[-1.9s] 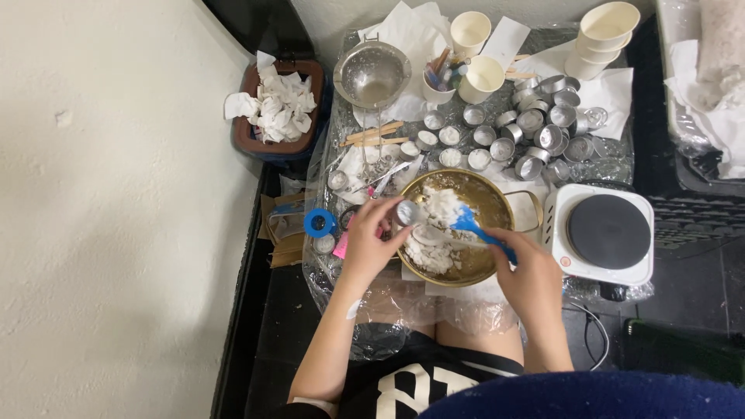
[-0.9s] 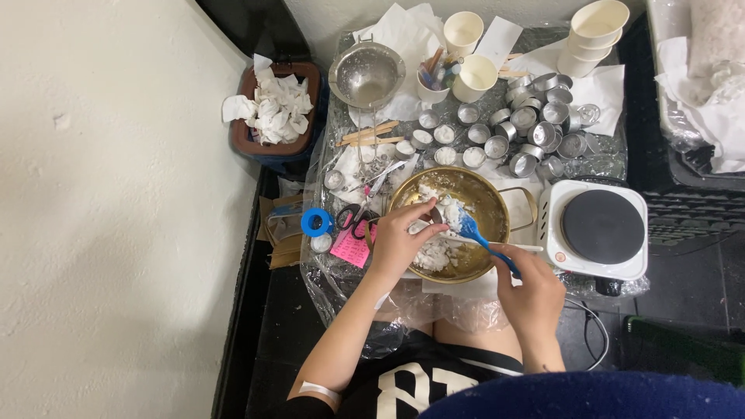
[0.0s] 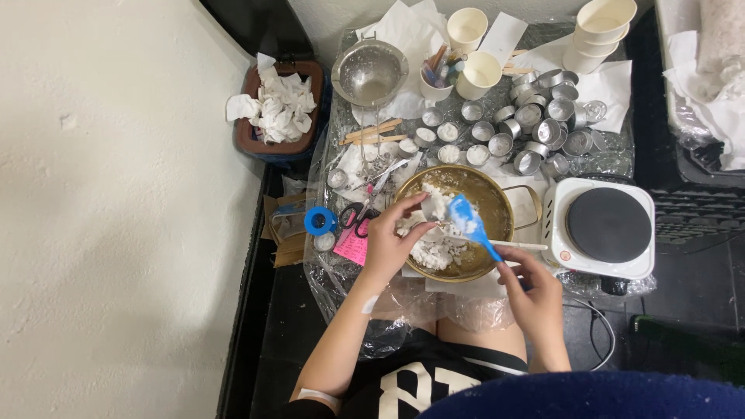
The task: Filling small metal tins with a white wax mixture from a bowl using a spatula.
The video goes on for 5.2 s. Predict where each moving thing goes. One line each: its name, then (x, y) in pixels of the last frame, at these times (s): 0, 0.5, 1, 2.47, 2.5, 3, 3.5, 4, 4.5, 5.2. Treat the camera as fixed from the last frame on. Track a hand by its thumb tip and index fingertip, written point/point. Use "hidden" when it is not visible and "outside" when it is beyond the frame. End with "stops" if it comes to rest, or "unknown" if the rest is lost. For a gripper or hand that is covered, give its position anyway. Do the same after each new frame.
small metal tin: (432, 209) (440, 214) (435, 212) (444, 219) (444, 218) (442, 217) (442, 218) (445, 218) (451, 221) (444, 216)
blue spatula: (483, 240) (470, 237) (495, 251) (492, 250) (492, 253) (514, 244) (494, 246) (483, 251) (517, 238) (516, 246)
left hand: (434, 225)/(424, 194) (441, 231)/(437, 202) (428, 224)/(431, 201) (438, 232)/(441, 207) (437, 231)/(440, 205) (437, 236)/(441, 203) (437, 236)/(442, 205) (440, 235)/(443, 204) (444, 238)/(450, 206) (441, 235)/(441, 202)
right hand: (501, 266)/(502, 250) (480, 266)/(481, 248) (509, 273)/(507, 253) (520, 266)/(514, 252) (520, 266)/(513, 254) (524, 260)/(525, 246) (506, 262)/(505, 245) (493, 267)/(490, 248) (532, 255)/(531, 241) (526, 264)/(528, 250)

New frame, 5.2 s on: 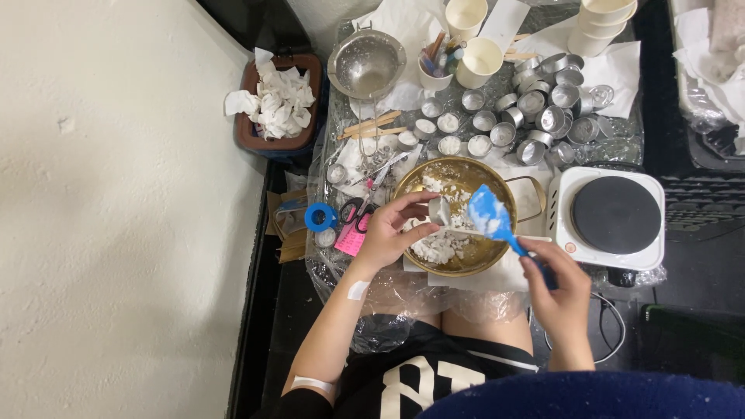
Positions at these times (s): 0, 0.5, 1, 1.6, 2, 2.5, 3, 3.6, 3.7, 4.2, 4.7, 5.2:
small metal tin: (439, 211) (447, 220) (431, 209) (420, 209) (411, 203) (428, 209) (437, 211) (440, 213) (440, 213) (443, 213) (445, 220) (435, 214)
blue spatula: (511, 240) (507, 232) (520, 231) (484, 204) stops
white plastic spoon: (484, 234) (484, 234) (484, 234) (466, 227) (499, 226) (508, 225) (501, 238) (504, 235) (503, 238) (498, 246) (496, 251) (508, 236)
left hand: (436, 230)/(435, 197) (444, 240)/(442, 200) (429, 228)/(429, 193) (414, 227)/(415, 192) (397, 210)/(410, 187) (415, 211)/(430, 199) (428, 214)/(442, 201) (433, 219)/(445, 198) (434, 218)/(445, 199) (444, 231)/(446, 198) (441, 237)/(451, 206) (434, 232)/(432, 198)
right hand: (523, 258)/(524, 243) (521, 245)/(520, 231) (535, 248)/(532, 232) (465, 231)/(468, 221) (495, 229)/(498, 216) (507, 226)/(488, 205) (499, 241)/(490, 228) (502, 239)/(498, 226) (499, 241)/(496, 228) (492, 249)/(491, 235) (494, 251)/(478, 249) (506, 238)/(495, 218)

